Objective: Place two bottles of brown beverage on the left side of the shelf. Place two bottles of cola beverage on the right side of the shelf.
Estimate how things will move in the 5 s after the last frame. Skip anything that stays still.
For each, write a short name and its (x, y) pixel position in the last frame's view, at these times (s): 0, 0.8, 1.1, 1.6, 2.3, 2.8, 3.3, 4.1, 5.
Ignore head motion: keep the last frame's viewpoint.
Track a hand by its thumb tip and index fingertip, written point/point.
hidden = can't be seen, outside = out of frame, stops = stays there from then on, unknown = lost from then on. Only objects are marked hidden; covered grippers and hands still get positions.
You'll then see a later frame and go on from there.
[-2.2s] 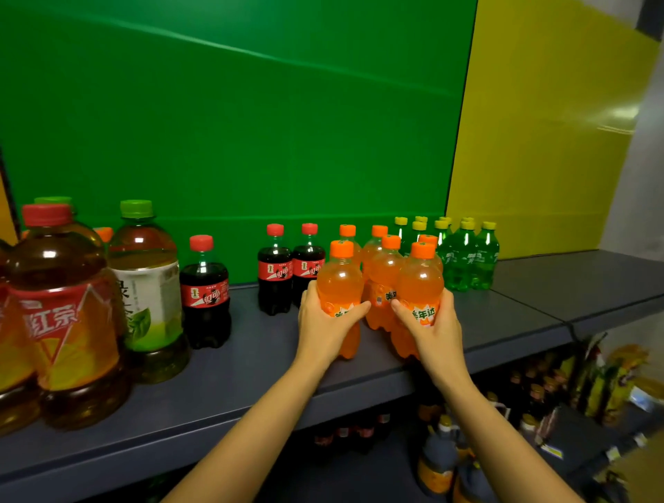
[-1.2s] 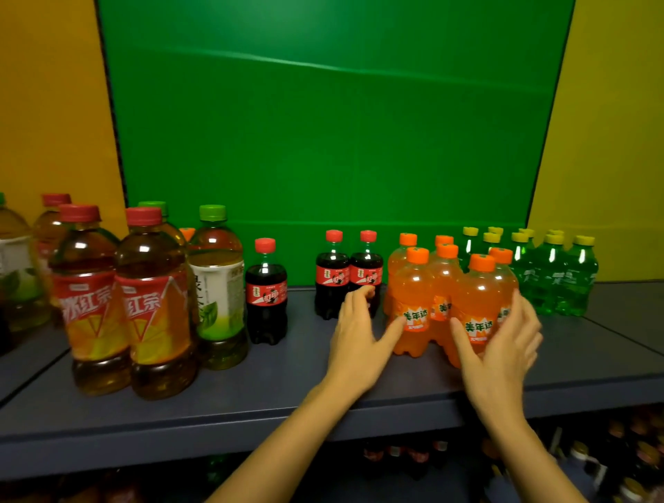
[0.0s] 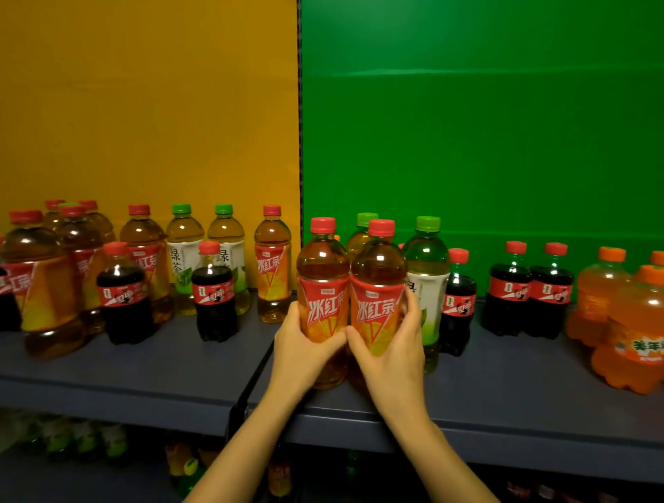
iced black tea bottle with red cap: (324, 303) (169, 347) outside outside outside outside outside outside outside
iced black tea bottle with red cap: (378, 306) (312, 323) (188, 322) outside outside outside (18, 273) (23, 268) (23, 268)
left hand: (350, 329)/(327, 305) (215, 359)/(183, 323) (0, 392)/outside outside outside outside outside outside (142, 307)/(111, 264)
right hand: (342, 327)/(398, 279) (282, 347)/(309, 308) (145, 351)/(187, 310) outside outside outside outside/(42, 263) outside (182, 300)/(230, 267)

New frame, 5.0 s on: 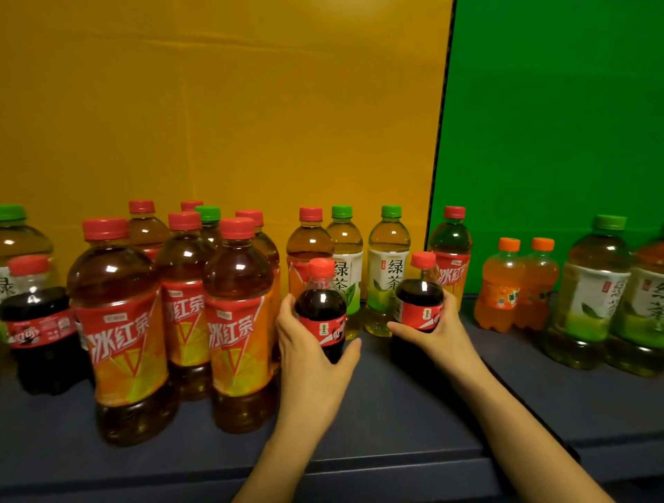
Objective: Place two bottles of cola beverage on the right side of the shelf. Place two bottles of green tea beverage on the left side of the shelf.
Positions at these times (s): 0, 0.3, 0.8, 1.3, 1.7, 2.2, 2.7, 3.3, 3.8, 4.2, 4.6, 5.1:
small cola bottle with red cap: (321, 316) (326, 326) (401, 355) (644, 353) outside outside outside outside outside outside outside hidden
small cola bottle with red cap: (419, 309) (421, 322) (515, 373) outside outside outside outside outside outside outside hidden hidden
green tea bottle with green cap: (589, 292) (589, 292) (589, 292) (589, 292) (589, 292) (589, 292) (589, 292) (589, 292) (572, 291) (598, 301) (585, 304) (411, 335)
green tea bottle with green cap: (643, 303) (643, 303) (643, 303) (643, 303) (643, 303) (643, 303) (643, 303) (643, 303) (649, 295) (663, 304) outside (584, 305)
left hand: (362, 341)/(296, 288) (368, 342)/(321, 301) (462, 380)/(411, 316) outside/(642, 308) outside outside outside outside (614, 329)/(564, 292) (633, 335)/(600, 301) (641, 320)/(584, 295) (469, 350)/(420, 319)
right hand: (387, 326)/(422, 281) (384, 331)/(412, 295) (468, 373)/(495, 338) outside outside outside outside outside (626, 324)/outside (635, 328)/outside (649, 330)/outside (584, 331)/(556, 287)

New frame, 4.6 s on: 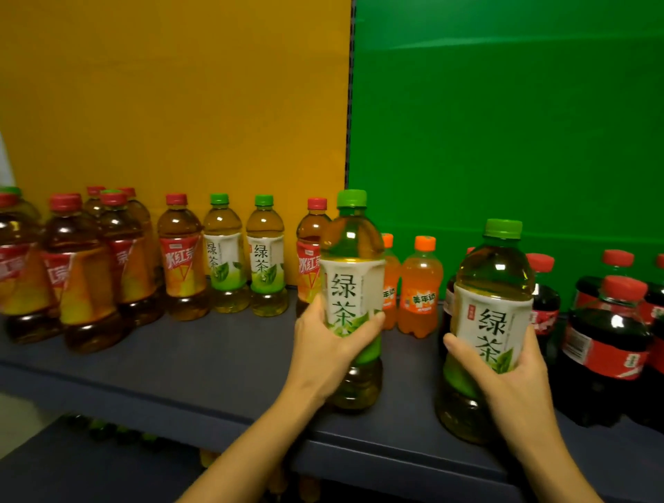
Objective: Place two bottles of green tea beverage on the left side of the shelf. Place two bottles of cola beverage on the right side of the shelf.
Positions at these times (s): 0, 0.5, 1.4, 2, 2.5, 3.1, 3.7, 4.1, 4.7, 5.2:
green tea bottle with green cap: (353, 301) (94, 287) outside outside outside outside stops
green tea bottle with green cap: (488, 330) (288, 293) outside outside outside stops
small cola bottle with red cap: hidden hidden (18, 261) (18, 261) (18, 261) (18, 261) (16, 262) (31, 265) outside outside
small cola bottle with red cap: hidden hidden hidden (25, 268) (25, 268) (25, 268) (25, 264) (60, 265) (55, 268) outside
left hand: (396, 325)/(366, 293) (144, 308)/(123, 279) outside outside outside outside (11, 270)/outside (22, 272)/(10, 243) outside outside
right hand: (441, 344)/(477, 312) (238, 310)/(285, 274) outside outside outside outside outside (24, 268)/(48, 235) (1, 267)/(35, 260) outside

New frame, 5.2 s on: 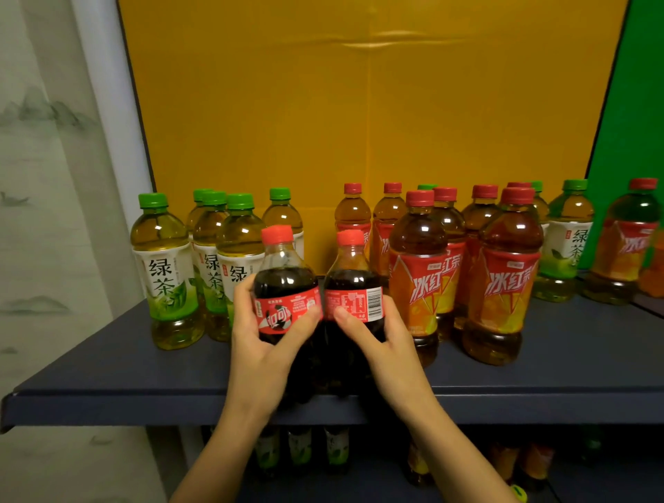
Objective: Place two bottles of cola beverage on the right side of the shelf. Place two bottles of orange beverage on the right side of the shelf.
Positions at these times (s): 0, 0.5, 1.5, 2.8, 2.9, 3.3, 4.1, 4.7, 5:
small cola bottle with red cap: (285, 311) (412, 266) outside outside outside outside stops
small cola bottle with red cap: (353, 308) (519, 275) outside outside outside outside outside stops
left hand: (319, 314)/(289, 270) (464, 271)/(410, 225) outside outside outside outside outside outside/(650, 254) outside
right hand: (335, 315)/(340, 296) (524, 284)/(499, 258) outside outside outside outside outside outside outside

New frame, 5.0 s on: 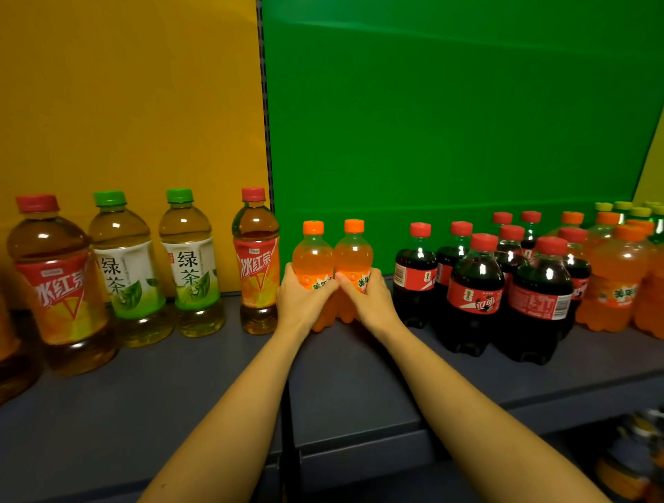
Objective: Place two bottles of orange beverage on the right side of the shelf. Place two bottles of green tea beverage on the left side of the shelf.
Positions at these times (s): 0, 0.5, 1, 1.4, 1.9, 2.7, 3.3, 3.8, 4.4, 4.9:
small orange soda bottle: (313, 275) (357, 258) (600, 285) outside (642, 288) outside hidden hidden hidden hidden
small orange soda bottle: (353, 272) (421, 277) outside outside outside outside hidden hidden hidden hidden
iced black tea bottle with red cap: (256, 261) (256, 261) (256, 261) (256, 261) (256, 261) (256, 261) (256, 261) (256, 261) (254, 263) (201, 271)
left hand: (343, 278)/(317, 263) (394, 261)/(369, 241) outside/(606, 257) outside outside/(604, 268) outside (403, 323)/(379, 324) (129, 373)/(110, 353) (77, 376)/(52, 350) outside
right hand: (334, 273)/(351, 274) (404, 273)/(413, 268) outside outside outside outside (505, 313)/(497, 306) (249, 291)/(284, 242) (226, 288)/(260, 258) (154, 310)/(188, 257)

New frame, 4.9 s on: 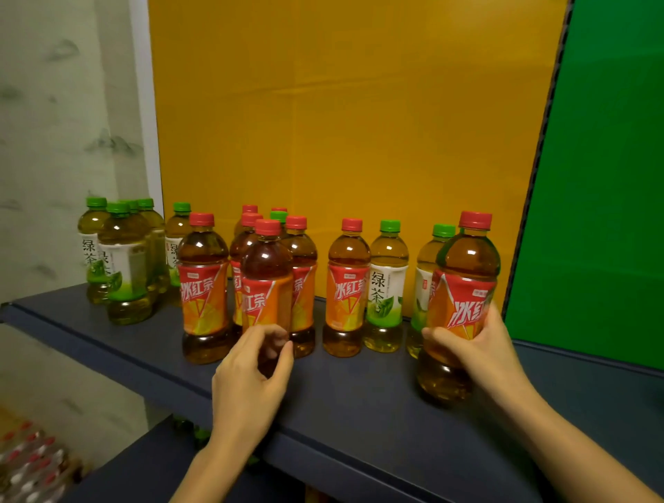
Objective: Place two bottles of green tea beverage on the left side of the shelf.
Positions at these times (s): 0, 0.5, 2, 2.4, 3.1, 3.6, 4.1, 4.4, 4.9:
iced black tea bottle with red cap: (460, 306) (409, 322) (406, 334) stops
green tea bottle with green cap: (386, 286) (386, 286) (389, 171) (260, 89) (22, 196) (42, 260) (68, 258) (68, 258) (42, 241)
green tea bottle with green cap: (430, 288) (430, 288) (472, 155) (378, 92) (100, 188) (132, 269) (133, 263) (137, 268) (137, 268)
left hand: (291, 346)/(290, 336) (274, 325)/(273, 311) (404, 137)/(387, 109) (272, 24)/(254, 12) (48, 150)/(35, 119) (73, 225)/(50, 195) (80, 226)/(77, 207) (71, 226)/(76, 208) (161, 188)/(162, 174)
right hand: (419, 329)/(452, 289) (360, 344)/(405, 296) (440, 148)/(478, 123) (349, 71)/(388, 51) (71, 166)/(134, 149) (112, 254)/(164, 227) (117, 252)/(164, 226) (83, 244)/(140, 197) (215, 149)/(212, 144)

